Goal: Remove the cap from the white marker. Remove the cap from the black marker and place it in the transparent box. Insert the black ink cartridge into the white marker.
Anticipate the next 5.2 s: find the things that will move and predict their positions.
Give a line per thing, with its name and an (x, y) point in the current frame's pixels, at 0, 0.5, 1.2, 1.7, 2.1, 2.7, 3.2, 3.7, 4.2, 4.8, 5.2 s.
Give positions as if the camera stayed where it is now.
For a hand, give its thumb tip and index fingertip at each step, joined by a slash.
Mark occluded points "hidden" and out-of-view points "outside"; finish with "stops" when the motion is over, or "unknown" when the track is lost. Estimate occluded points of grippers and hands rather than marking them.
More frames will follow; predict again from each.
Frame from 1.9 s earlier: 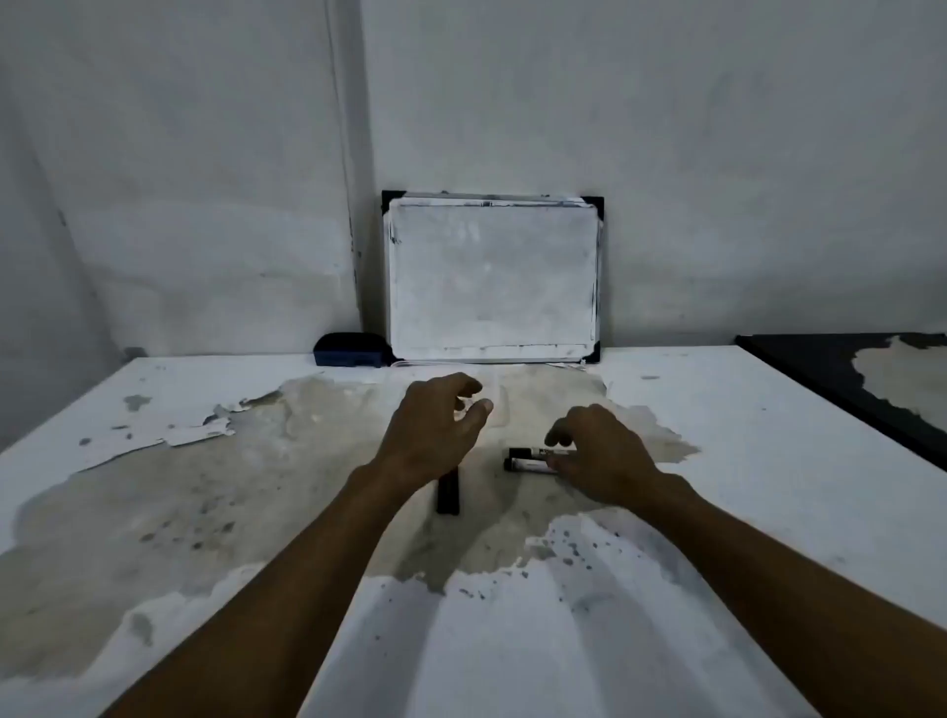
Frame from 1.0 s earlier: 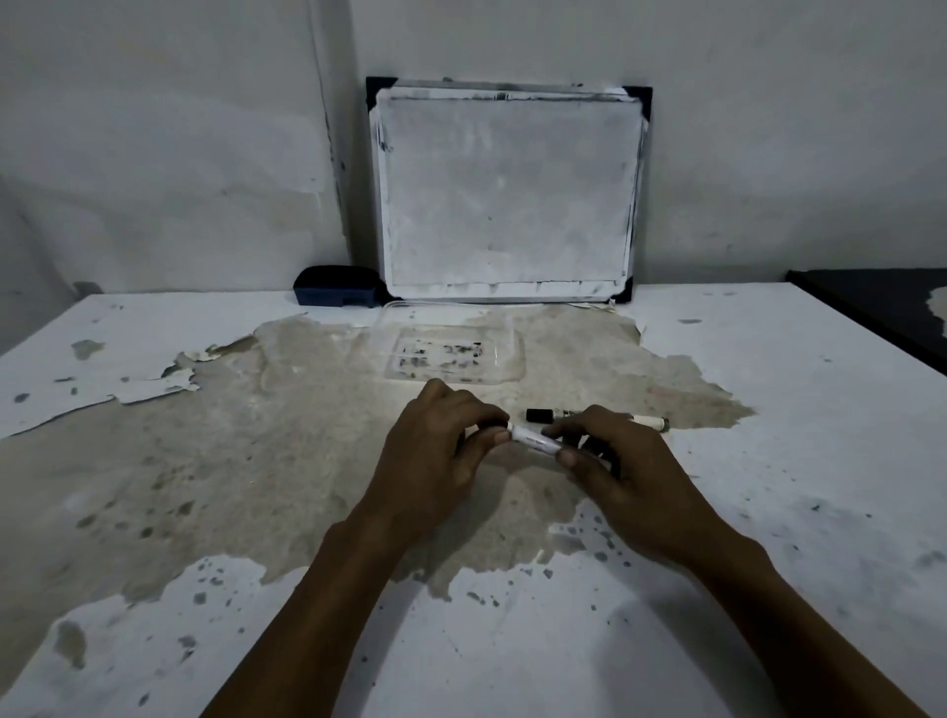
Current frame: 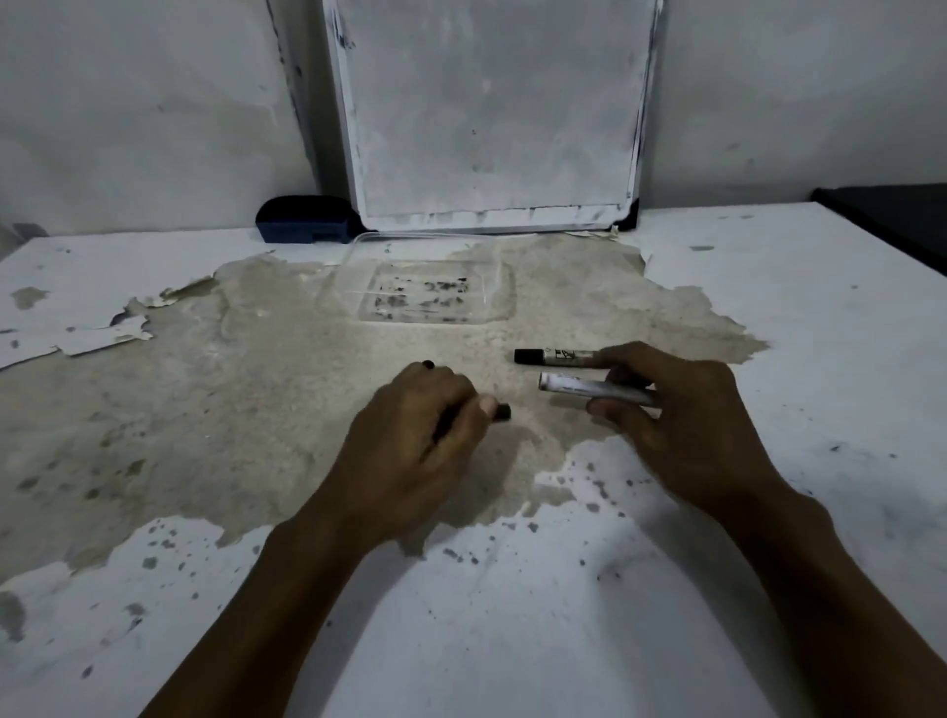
white marker with black cap and grey label: (614, 391) (584, 353) (590, 351) (603, 356) (577, 351) (590, 333) (580, 339) (598, 355) (601, 353) (610, 330) (612, 336)
short black marker end cap: (499, 412) (535, 479) stops
thin black ink cartridge: hidden hidden (522, 399) (511, 368) (442, 252) (447, 291) stops
black ink cartridge: (441, 406) (441, 406) (441, 406) (441, 406) (441, 406) (441, 406) (441, 406) (462, 391) (483, 377) (511, 252) (554, 287)
left hand: (489, 392)/(480, 432) (543, 470)/(519, 423) (472, 401)/(470, 380) (519, 363)/(516, 351) (435, 250)/(427, 247) (433, 283)/(433, 278) (456, 341)/(432, 351) (454, 392)/(447, 410) (488, 372)/(473, 353) (479, 226)/(482, 205) (563, 294)/(561, 272)
right hand: (592, 403)/(589, 362) (601, 377)/(545, 371) (605, 362)/(546, 360) (596, 360)/(563, 345) (573, 356)/(557, 327) (581, 347)/(569, 314) (572, 353)/(561, 321) (588, 365)/(576, 330) (589, 363)/(578, 326) (595, 350)/(586, 310) (592, 347)/(580, 307)

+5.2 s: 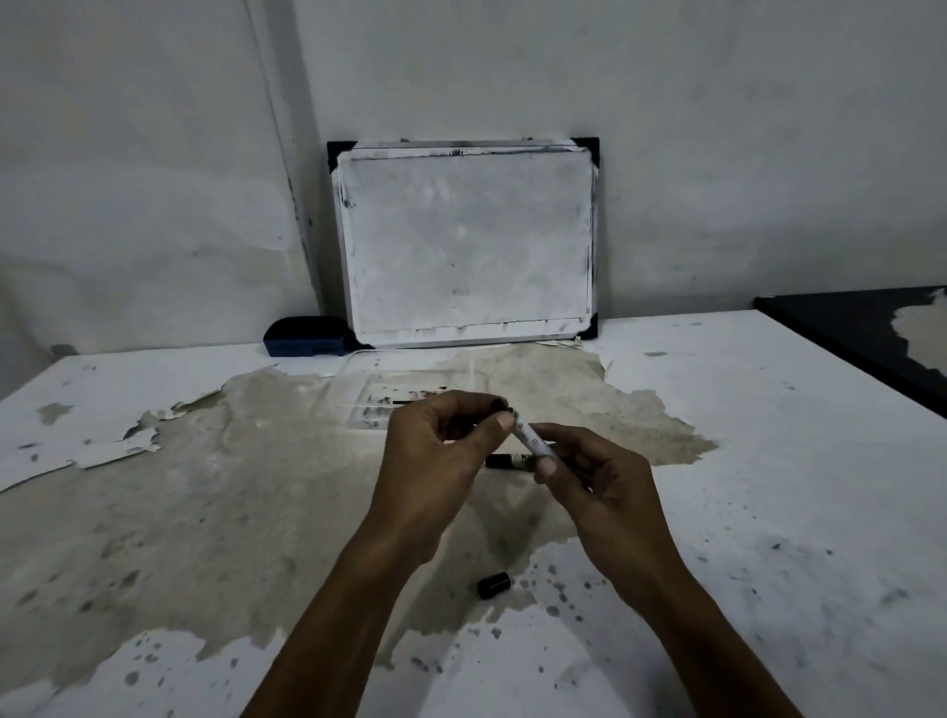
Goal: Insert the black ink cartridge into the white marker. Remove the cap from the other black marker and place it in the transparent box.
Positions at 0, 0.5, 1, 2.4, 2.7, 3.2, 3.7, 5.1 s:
white marker with black cap and grey label: (547, 453) (554, 448) (534, 472) (432, 449) (284, 494) (282, 516) (274, 534) (274, 534)
short black marker end cap: (493, 585) (496, 583) (461, 428) hidden hidden hidden (261, 580) (261, 580)
cream marker with black cap and red label: (518, 462) (518, 462) (518, 462) (518, 462) (518, 462) (531, 473) (449, 491) (366, 470)
small black and white marker end plug: hidden hidden hidden hidden hidden hidden (519, 552) (539, 499)
left hand: (509, 417)/(507, 398) (510, 593)/(506, 560) (466, 433)/(469, 412) (415, 451)/(422, 445) (289, 500)/(274, 517) (300, 515)/(279, 551) (452, 470)/(465, 463) (376, 441)/(388, 456)
right hand: (540, 459)/(526, 425) (551, 455)/(544, 421) (532, 474)/(515, 444) (519, 490)/(529, 427) (553, 476)/(548, 436) (569, 481)/(546, 462) (480, 483)/(477, 464) (543, 492)/(548, 501)

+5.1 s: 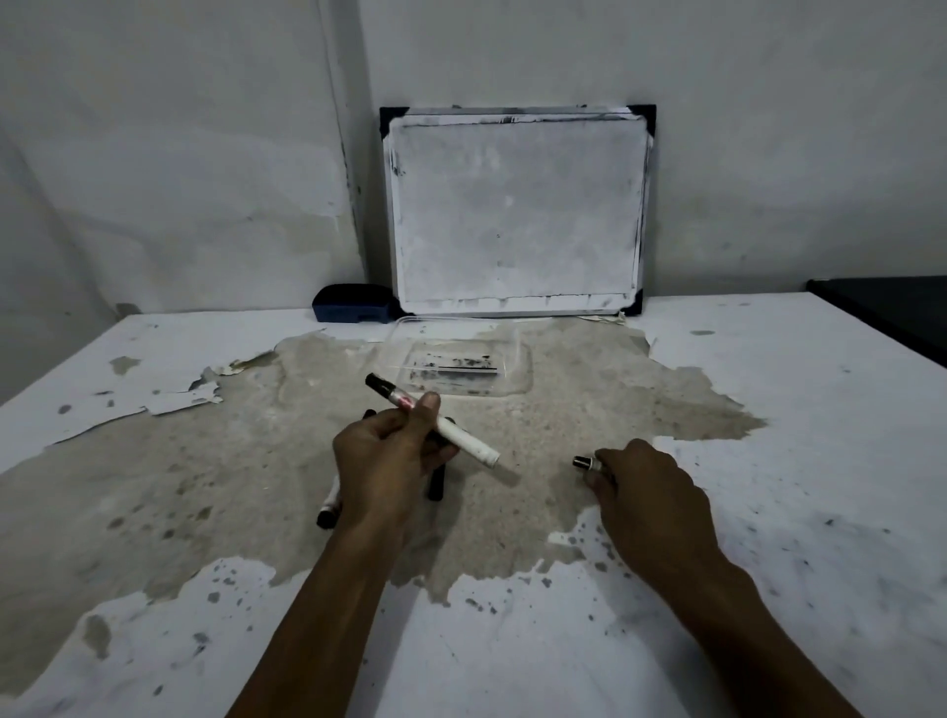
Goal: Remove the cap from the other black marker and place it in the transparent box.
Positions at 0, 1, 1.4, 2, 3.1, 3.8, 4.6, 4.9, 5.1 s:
cream marker with black cap and red label: (432, 419) (479, 431) (483, 442) (478, 412) (473, 416) (418, 401) (293, 350) (280, 361) (284, 362)
thick black ink cartridge: hidden hidden hidden hidden (539, 460) (517, 446) (479, 355) (445, 335) (448, 358)
left hand: (433, 397)/(444, 412) (485, 406)/(474, 415) (492, 419)/(481, 430) (482, 393)/(476, 401) (469, 385)/(473, 406) (413, 376)/(423, 397) (296, 325)/(298, 350) (281, 342)/(283, 364) (285, 342)/(292, 363)
right hand: (592, 456)/(595, 467) (585, 462)/(597, 418) (583, 463)/(599, 416) (581, 464)/(597, 418) (524, 472)/(539, 448) (527, 481)/(545, 428) (483, 362)/(488, 360) (459, 329)/(455, 319) (461, 336)/(456, 326)

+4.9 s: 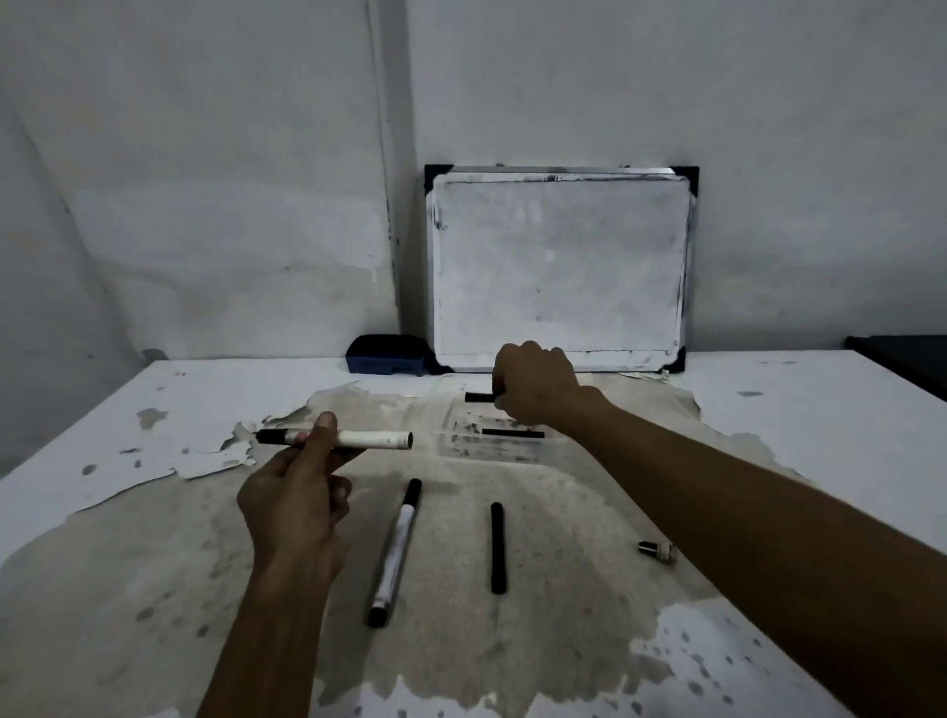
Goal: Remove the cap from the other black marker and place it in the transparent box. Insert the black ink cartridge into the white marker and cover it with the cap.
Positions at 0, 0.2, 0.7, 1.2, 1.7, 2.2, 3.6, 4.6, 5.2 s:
black ink cartridge: (499, 548) (499, 548) (499, 548) (512, 545) (612, 395) (603, 415) hidden hidden hidden
cream marker with black cap and red label: (336, 438) (339, 438) (347, 440) (388, 453) (501, 470) (531, 468) (535, 488) (549, 488) (512, 508)
small black and white marker end plug: (656, 551) (656, 551) (656, 551) (656, 551) (656, 551) hidden (656, 541) (633, 535) (531, 589)
thick black ink cartridge: (491, 397) (492, 419) stops
left hand: (333, 413)/(335, 438) (336, 413)/(343, 435) (343, 415)/(350, 439) (384, 431)/(392, 450) (497, 453)/(517, 462) (526, 452)/(542, 465) (521, 474)/(530, 479) (546, 463)/(549, 478) (529, 490)/(526, 493)
right hand: (507, 391)/(501, 380) (506, 397)/(500, 386) (477, 448)/(502, 424) (482, 542)/(521, 527) (619, 399)/(616, 381) (588, 433)/(585, 414) (661, 546)/(658, 531) (618, 553)/(634, 533) (560, 605)/(578, 558)

